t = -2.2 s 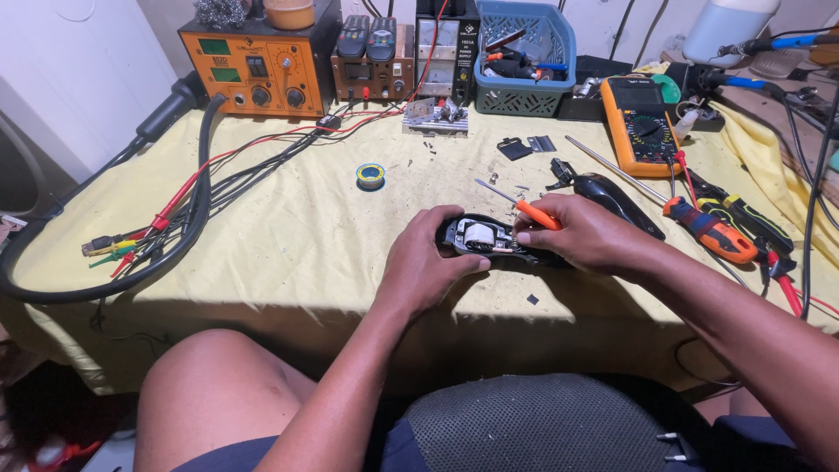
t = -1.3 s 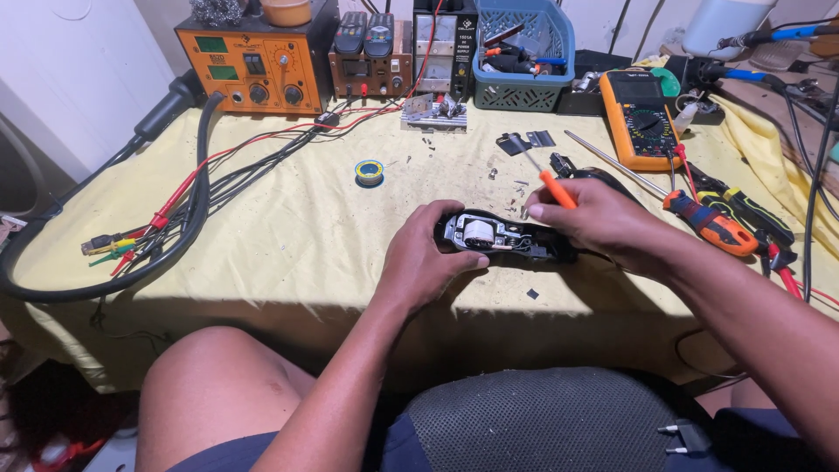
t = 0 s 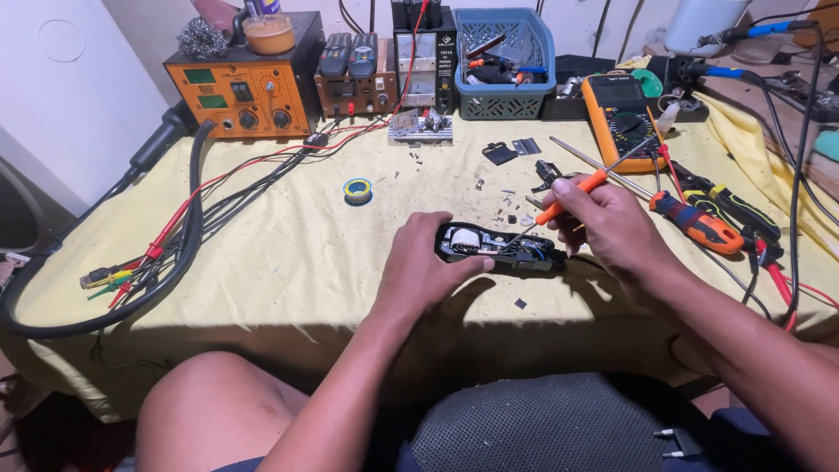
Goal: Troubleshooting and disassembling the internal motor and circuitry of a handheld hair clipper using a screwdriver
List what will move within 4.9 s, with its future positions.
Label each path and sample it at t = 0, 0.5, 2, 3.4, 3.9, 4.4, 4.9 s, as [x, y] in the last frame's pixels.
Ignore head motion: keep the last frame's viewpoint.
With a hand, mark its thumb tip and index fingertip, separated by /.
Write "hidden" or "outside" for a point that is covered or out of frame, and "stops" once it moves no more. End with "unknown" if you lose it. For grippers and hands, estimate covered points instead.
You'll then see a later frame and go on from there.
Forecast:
small orange double-ended screwdriver: [573, 195] [549, 194] [581, 181] [529, 229] [551, 234] [607, 164] [570, 209]
left hand: [485, 264]/[451, 217] [494, 266]/[494, 238] [497, 269]/[496, 248] [491, 274]/[472, 220] [494, 273]/[484, 236] [501, 271]/[500, 255] [497, 274]/[495, 252]
right hand: [556, 182]/[542, 207] [533, 187]/[529, 211] [557, 163]/[546, 194] [520, 247]/[501, 245] [533, 262]/[529, 258] [598, 144]/[579, 176] [559, 194]/[548, 215]

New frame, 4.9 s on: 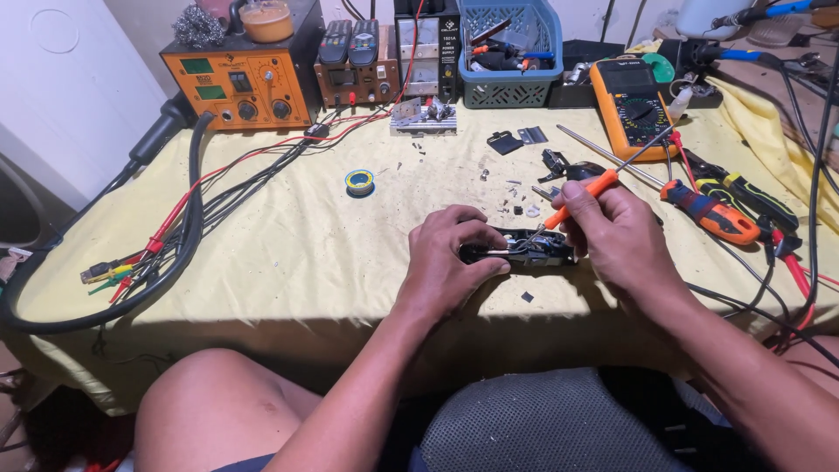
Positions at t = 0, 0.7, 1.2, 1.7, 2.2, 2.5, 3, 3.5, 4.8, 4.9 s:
small orange double-ended screwdriver: [581, 199] [603, 195] [589, 210] [588, 232] [571, 249] [566, 265] [561, 276] [560, 285] [583, 232] [581, 242]
right hand: [569, 184]/[557, 206] [592, 174]/[574, 204] [576, 196]/[557, 211] [572, 227]/[553, 228] [549, 244]/[537, 241] [542, 269]/[537, 256] [539, 278]/[536, 261] [538, 294]/[533, 268] [562, 230]/[551, 241] [561, 241]/[548, 245]

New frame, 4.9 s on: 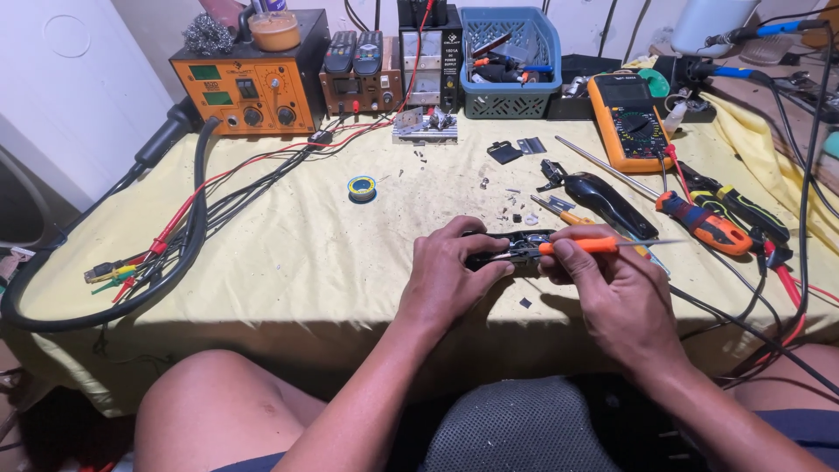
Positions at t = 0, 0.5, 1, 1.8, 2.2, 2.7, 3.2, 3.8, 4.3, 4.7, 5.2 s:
small orange double-ended screwdriver: [579, 246] [562, 287] [577, 257] [605, 233] [591, 231] [586, 267] [612, 237] [604, 203] [591, 217] [596, 220] [602, 234]
right hand: [559, 245]/[547, 249] [544, 293]/[538, 271] [559, 258]/[548, 252] [594, 223]/[570, 232] [581, 223]/[561, 231] [573, 259]/[555, 251] [603, 227]/[580, 227] [595, 187]/[581, 211] [582, 197]/[573, 227] [587, 201]/[576, 228] [598, 212]/[585, 233]

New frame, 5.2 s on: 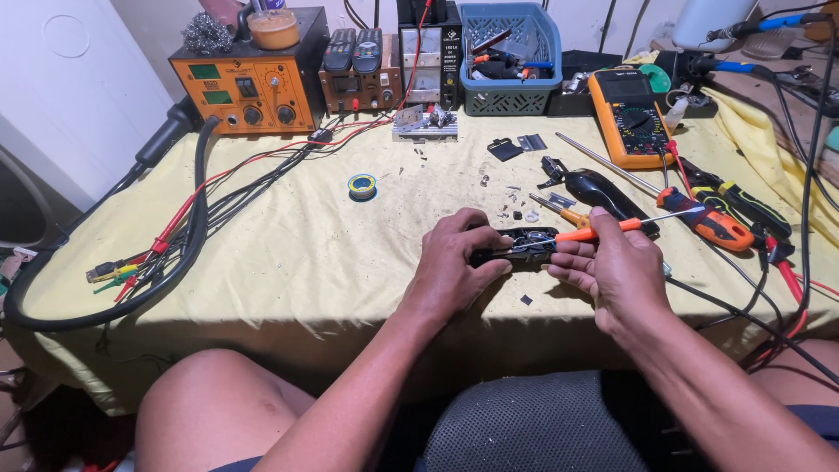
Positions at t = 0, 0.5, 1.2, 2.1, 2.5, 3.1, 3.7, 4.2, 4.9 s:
small orange double-ended screwdriver: [599, 231] [598, 239] [592, 224] [593, 223] [637, 199] [558, 214] [546, 172] stops
small metal spring: hidden hidden hidden hidden hidden [483, 194] [509, 176] [516, 176] [515, 181]
left hand: [505, 265]/[506, 247] [503, 264]/[506, 243] [504, 264]/[508, 239] [508, 240]/[512, 240] [502, 219]/[507, 222] [486, 197]/[479, 186] [509, 179]/[501, 162] [519, 181]/[509, 165] [516, 184]/[508, 169]
right hand: [595, 209]/[583, 230] [596, 218]/[582, 237] [587, 206]/[577, 227] [587, 207]/[575, 230] [632, 177]/[621, 198] [542, 233]/[526, 226] [517, 176]/[513, 179] [522, 175]/[519, 179] [523, 180]/[520, 183]

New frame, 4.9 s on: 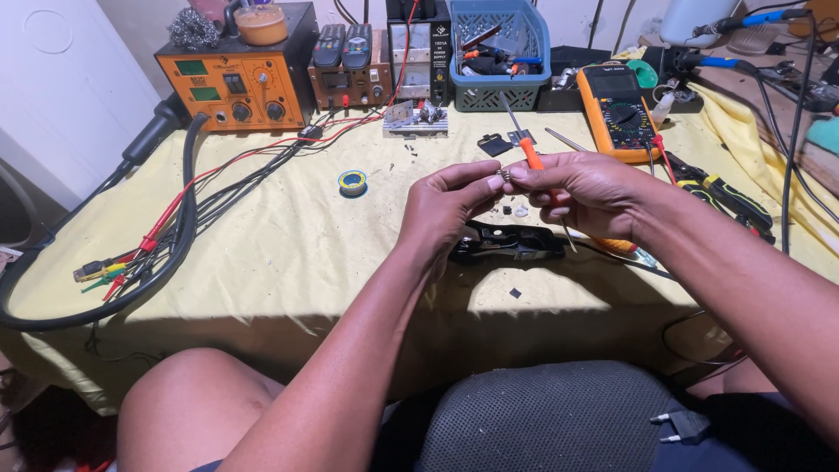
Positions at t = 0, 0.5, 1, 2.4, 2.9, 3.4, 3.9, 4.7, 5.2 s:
small orange double-ended screwdriver: [539, 168] [541, 169] [558, 173] [547, 176] [537, 212] [528, 212] stops
small metal spring: [505, 174] [507, 177] [523, 188] hidden hidden hidden hidden hidden hidden
left hand: [505, 178]/[497, 163] [508, 179]/[494, 161] [487, 177]/[484, 167] [505, 192]/[503, 169] [492, 258]/[492, 224] [493, 259]/[487, 212] [496, 266]/[489, 209] [496, 266]/[476, 221] [495, 244]/[482, 216]
right hand: [512, 173]/[509, 176] [513, 176]/[510, 179] [526, 179]/[527, 183] [507, 185]/[520, 190] [514, 236]/[525, 238] [502, 232]/[511, 233] [500, 239]/[514, 241] [512, 239]/[515, 239] [507, 236]/[521, 237]

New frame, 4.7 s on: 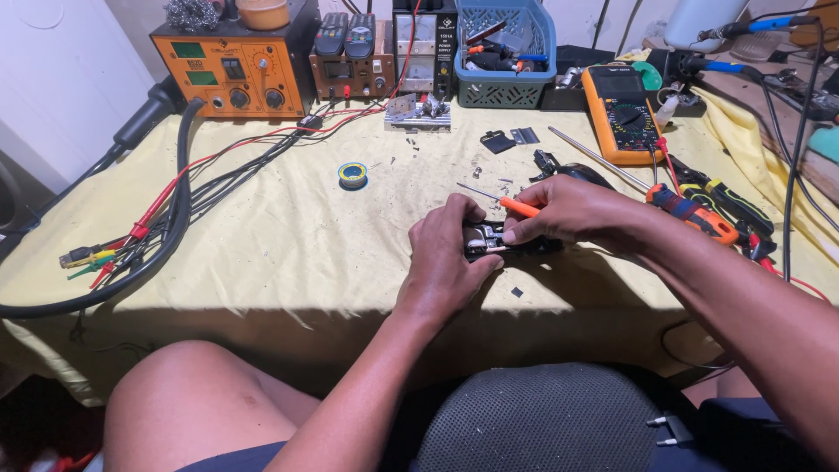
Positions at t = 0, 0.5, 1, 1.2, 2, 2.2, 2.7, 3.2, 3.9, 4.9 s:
small orange double-ended screwdriver: [531, 212] [529, 210] [552, 191] [539, 183] [469, 145] [466, 167] [483, 178] [488, 198] stops
left hand: [497, 264]/[478, 218] [496, 242]/[484, 213] [492, 178]/[488, 170] [520, 151]/[521, 153] [488, 149]/[476, 140] [478, 170]/[467, 164] [496, 185]/[487, 164] [501, 242]/[499, 197] [485, 260]/[499, 208] [483, 258]/[494, 211]
right hand: [514, 238]/[517, 238] [509, 234]/[523, 235] [523, 206]/[526, 204] [512, 209]/[516, 210] [527, 223]/[511, 230] [543, 225]/[521, 226] [547, 226]/[529, 226] [548, 231]/[537, 228] [545, 228]/[537, 226] [501, 235]/[500, 227]

